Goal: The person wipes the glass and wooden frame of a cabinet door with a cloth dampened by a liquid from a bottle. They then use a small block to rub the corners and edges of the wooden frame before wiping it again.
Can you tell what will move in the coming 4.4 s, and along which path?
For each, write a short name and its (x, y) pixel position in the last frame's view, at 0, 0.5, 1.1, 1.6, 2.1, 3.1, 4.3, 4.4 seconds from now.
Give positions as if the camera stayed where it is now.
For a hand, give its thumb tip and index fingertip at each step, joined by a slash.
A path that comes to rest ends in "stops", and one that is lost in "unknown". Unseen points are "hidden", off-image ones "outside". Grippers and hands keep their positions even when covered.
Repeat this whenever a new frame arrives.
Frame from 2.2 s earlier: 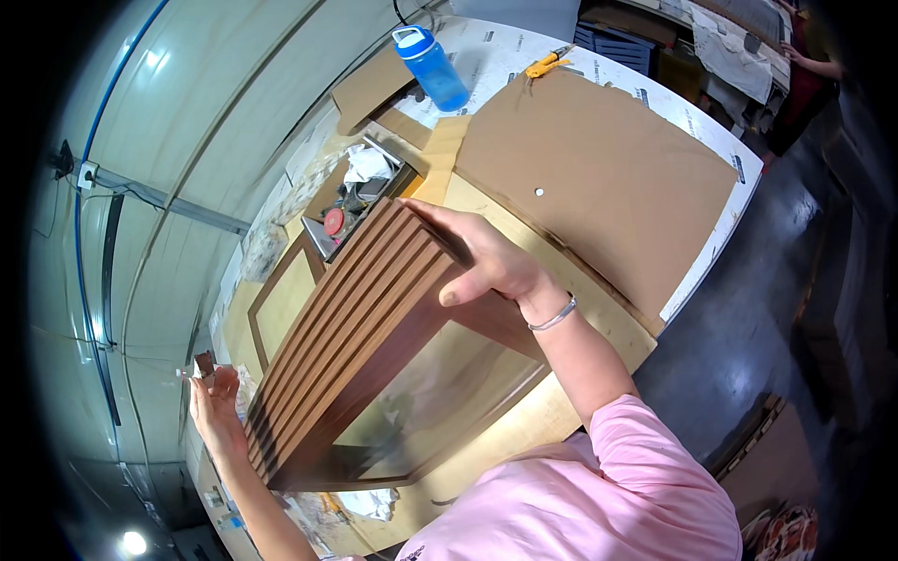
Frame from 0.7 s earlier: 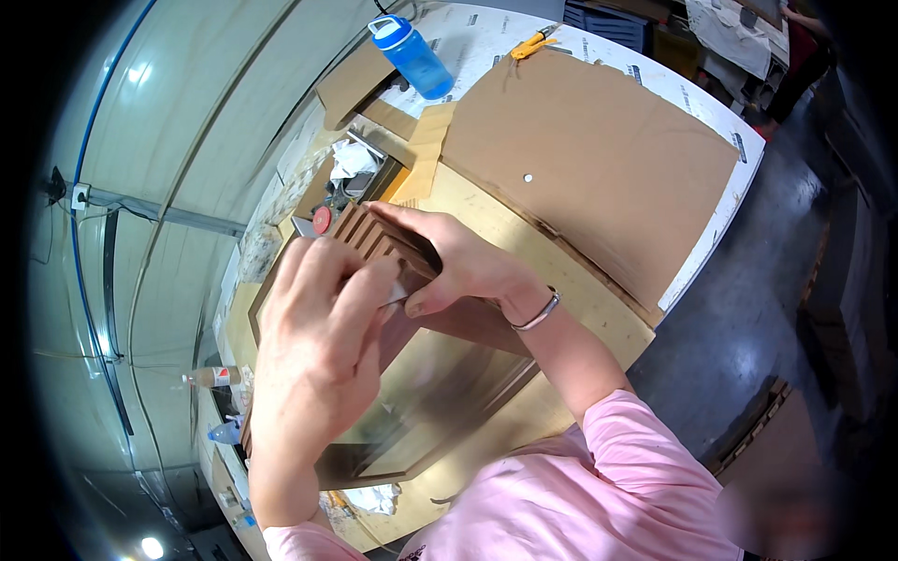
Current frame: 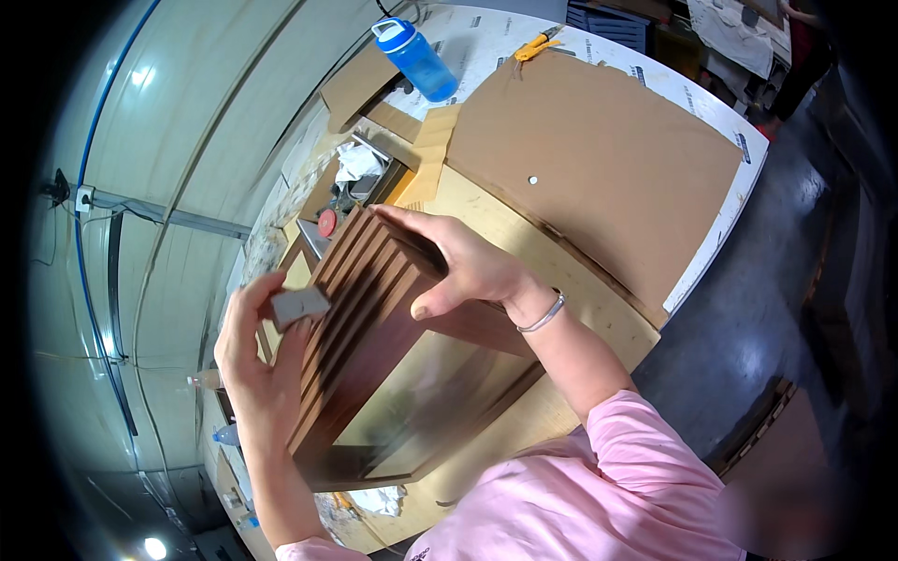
stack of wood-framed glass cabinet doors: (386, 351) (382, 350) (382, 351) (382, 354) (373, 353) (376, 397) (490, 310) (486, 315)
small sanding block: (299, 304) (375, 205) (358, 212) (349, 219) (235, 302) (242, 473) (324, 504) (340, 520)
left hand: (296, 321)/(285, 284) (356, 210)/(383, 170) (342, 213)/(380, 176) (328, 228)/(358, 188) (229, 317)/(237, 285) (240, 485)/(249, 453) (325, 513)/(330, 507) (334, 518)/(340, 514)
right hand: (416, 313)/(372, 211) (417, 317)/(369, 223) (416, 316)/(371, 218) (418, 313)/(372, 215) (422, 311)/(375, 214) (478, 340)/(445, 213) (681, 201)/(610, 150) (681, 199)/(606, 150)

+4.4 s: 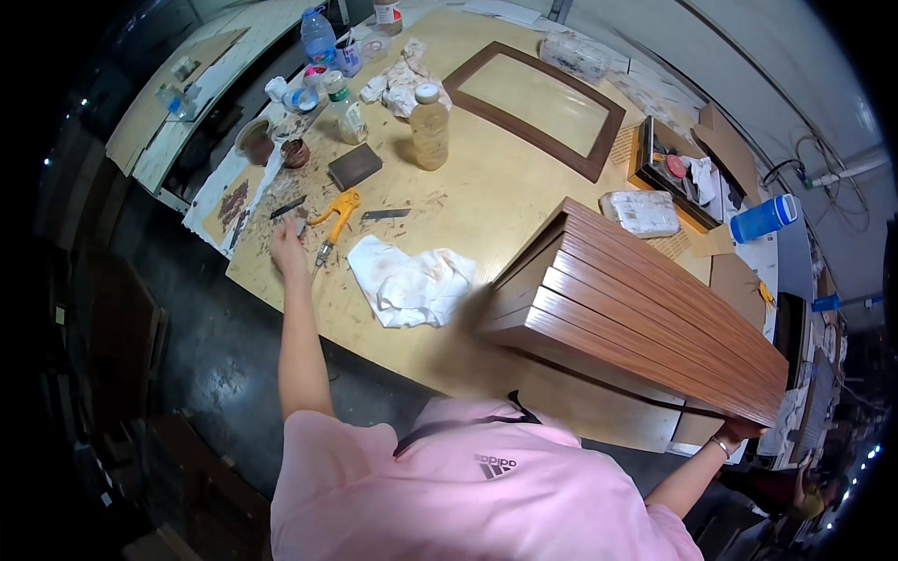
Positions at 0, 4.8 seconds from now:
small sanding block: (299, 224) (323, 229)
left hand: (301, 216)/(306, 220) (441, 192)/(434, 168)

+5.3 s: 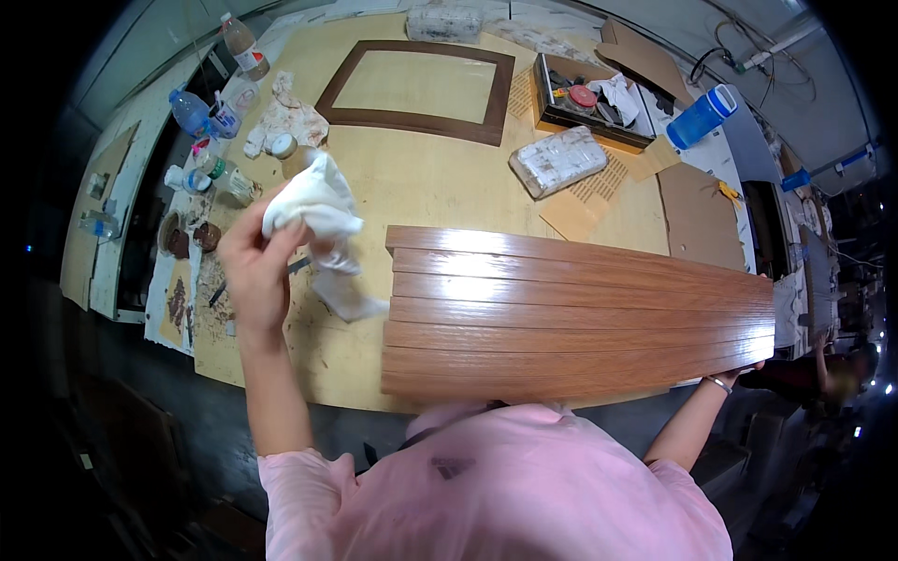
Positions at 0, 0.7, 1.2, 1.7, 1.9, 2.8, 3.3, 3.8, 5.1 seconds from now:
stack of wood-framed glass cabinet doors: hidden (554, 297) (576, 293) (671, 338) (703, 343) (712, 342) (643, 310) (593, 302) (616, 304)
stained white cloth: (323, 217) (449, 265) (506, 233) (704, 228) (739, 265) (743, 259) (360, 209) (365, 232) (584, 253)
left hand: (312, 227)/(313, 194) (455, 305)/(478, 281) (492, 289)/(539, 278) (741, 331)/(751, 306) (745, 332)/(759, 307) (737, 325)/(757, 293) (303, 251)/(314, 231) (309, 248)/(352, 234) (669, 317)/(695, 301)

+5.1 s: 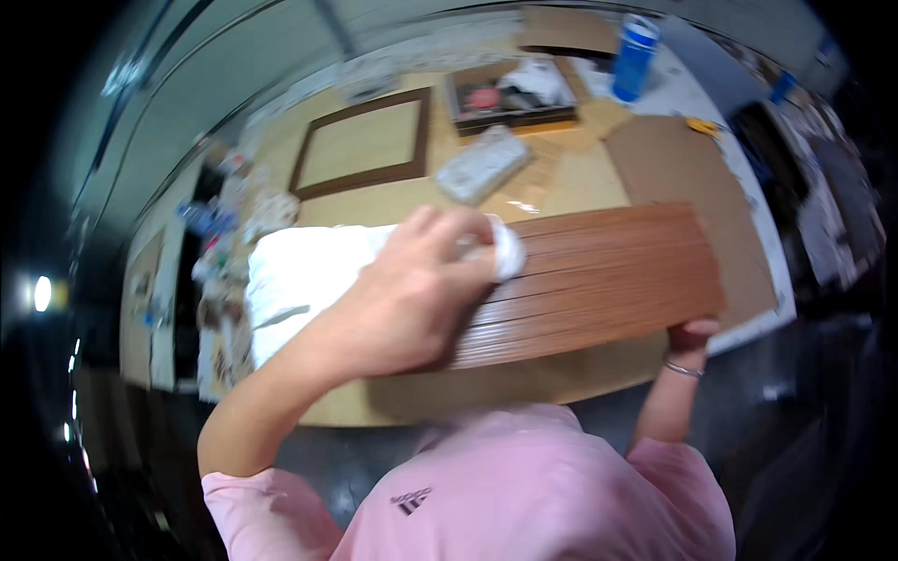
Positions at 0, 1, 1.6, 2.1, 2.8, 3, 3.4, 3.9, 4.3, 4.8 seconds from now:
stack of wood-framed glass cabinet doors: (519, 295) (551, 345) (568, 302) (586, 301) (541, 274) (481, 277) (389, 338) (395, 310) (407, 320) (408, 332)
stained white cloth: (337, 273) (607, 225) (557, 159) (452, 180) (318, 223) (225, 285) (267, 354) (323, 277) (366, 312) (380, 312)
left hand: (460, 300)/(496, 272) (674, 355)/(706, 306) (568, 160)/(583, 162) (342, 324)/(339, 247) (249, 244)/(253, 219) (159, 304)/(162, 285) (219, 331)/(221, 313) (271, 295)/(279, 273) (309, 324)/(305, 318) (339, 307)/(335, 301)
right hand: (688, 326)/(689, 243) (646, 325)/(662, 225) (622, 326)/(647, 200) (636, 320)/(663, 199) (416, 359)/(402, 242) (411, 353)/(391, 281) (469, 382)/(398, 271) (470, 373)/(427, 236) (460, 386)/(446, 236) (463, 385)/(447, 239)

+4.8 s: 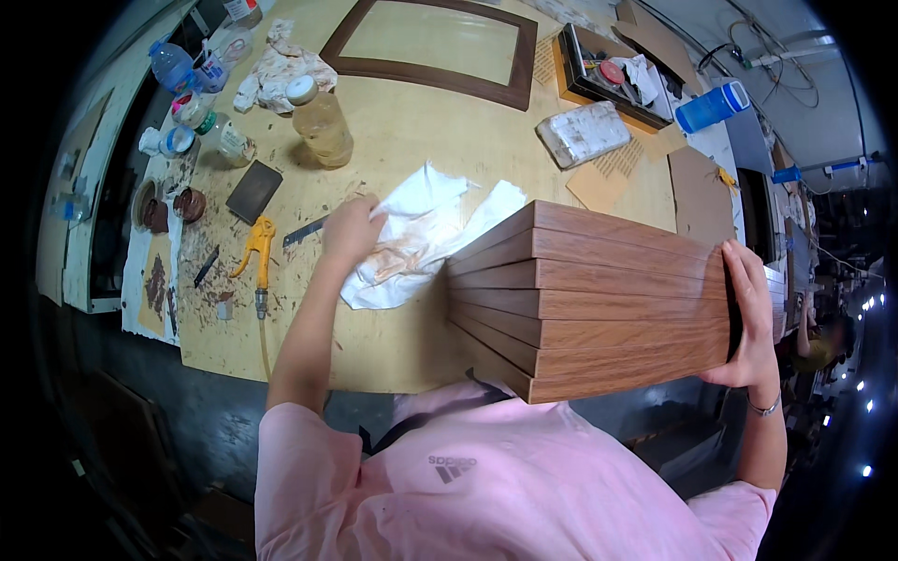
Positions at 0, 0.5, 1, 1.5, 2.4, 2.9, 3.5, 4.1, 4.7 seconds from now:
stack of wood-framed glass cabinet doors: (603, 302) (602, 293) (599, 285) (600, 296) (599, 297) (598, 306) (597, 303) (596, 300) (613, 283)
stained white cloth: (418, 236) (426, 181) (496, 117) (397, 195) (441, 194) (441, 194) (441, 194) (441, 194) (443, 168)
white-capped bottle of yellowish liquid: (321, 123) (321, 123) (321, 123) (321, 123) (337, 118) (318, 193) (312, 193) (316, 131) (309, 131)
left hand: (383, 218)/(375, 208) (428, 108)/(422, 100) outside (320, 169)/(328, 141) (353, 146)/(334, 99) (328, 189)/(351, 164) (325, 191)/(346, 163) (332, 143)/(303, 113) (437, 185)/(437, 178)

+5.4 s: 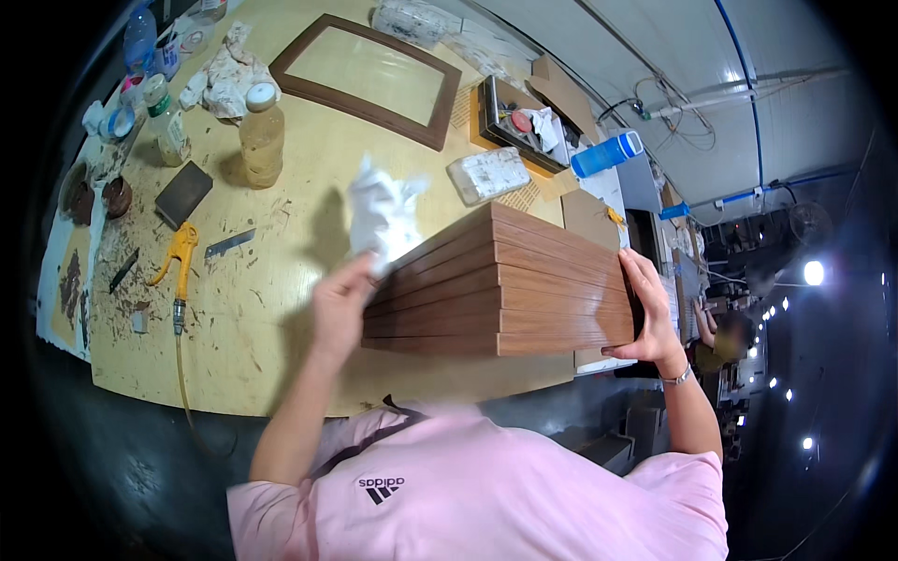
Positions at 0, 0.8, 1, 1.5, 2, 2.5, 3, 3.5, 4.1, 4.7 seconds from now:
stack of wood-framed glass cabinet doors: (519, 285) (565, 307) (563, 304) (545, 289) (542, 288) (538, 284) (527, 274) (538, 272) (515, 284) (572, 295)
stained white cloth: (384, 217) (464, 195) (467, 196) (403, 234) (411, 240) (392, 235) (426, 281) (398, 302) (335, 295) (442, 267)
left hand: (381, 270)/(397, 243) (548, 263)/(571, 264) (462, 221)/(509, 215) (447, 208)/(462, 187) (470, 203)/(494, 195) (464, 186)/(487, 170) (409, 307)/(420, 272) (438, 354)/(453, 328) (386, 277)/(392, 243) (493, 341)/(526, 340)

